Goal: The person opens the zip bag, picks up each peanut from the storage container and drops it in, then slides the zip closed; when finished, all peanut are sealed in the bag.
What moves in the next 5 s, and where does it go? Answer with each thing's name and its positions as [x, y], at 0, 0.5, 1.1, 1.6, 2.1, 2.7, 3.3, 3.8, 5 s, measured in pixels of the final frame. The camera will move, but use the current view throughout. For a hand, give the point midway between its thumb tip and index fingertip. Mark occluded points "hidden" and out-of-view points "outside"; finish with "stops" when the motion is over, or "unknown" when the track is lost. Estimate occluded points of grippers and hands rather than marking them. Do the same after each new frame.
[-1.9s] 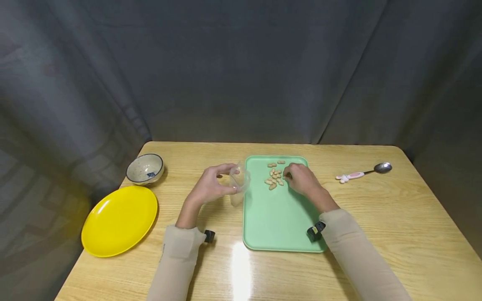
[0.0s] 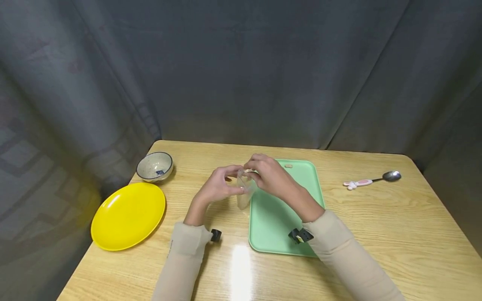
peanut in shell: hidden hidden [279, 189] [278, 189] [279, 176] [253, 168] [248, 173] [248, 173] hidden
right hand: [246, 174] [261, 171] [282, 193] [282, 194] [281, 181] [255, 171] [247, 175] [248, 175] [275, 188]

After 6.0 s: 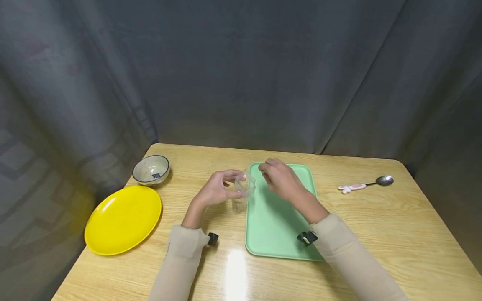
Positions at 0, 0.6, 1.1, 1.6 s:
peanut in shell: [261, 171] [243, 175] [241, 177] hidden
right hand: [265, 174] [245, 175] [241, 178] [255, 171]

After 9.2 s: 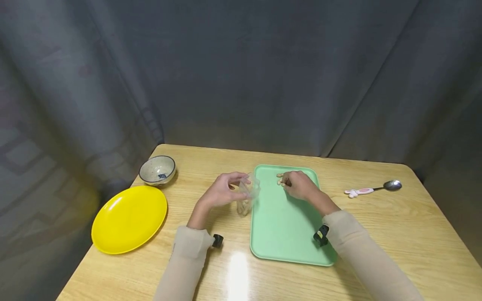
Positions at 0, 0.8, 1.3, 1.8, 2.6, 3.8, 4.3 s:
peanut in shell: [284, 183] [285, 184] [274, 173] [255, 176] [249, 180] hidden hidden
right hand: [286, 187] [287, 186] [276, 176] [257, 179] [249, 185] [287, 183] [286, 177]

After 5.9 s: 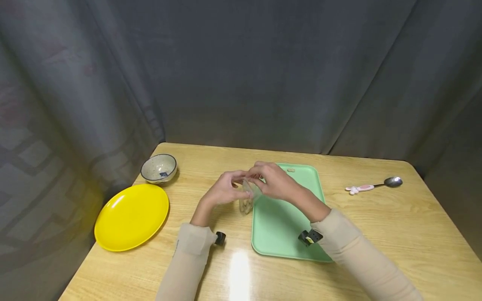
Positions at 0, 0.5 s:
right hand: [251, 180] [278, 167]

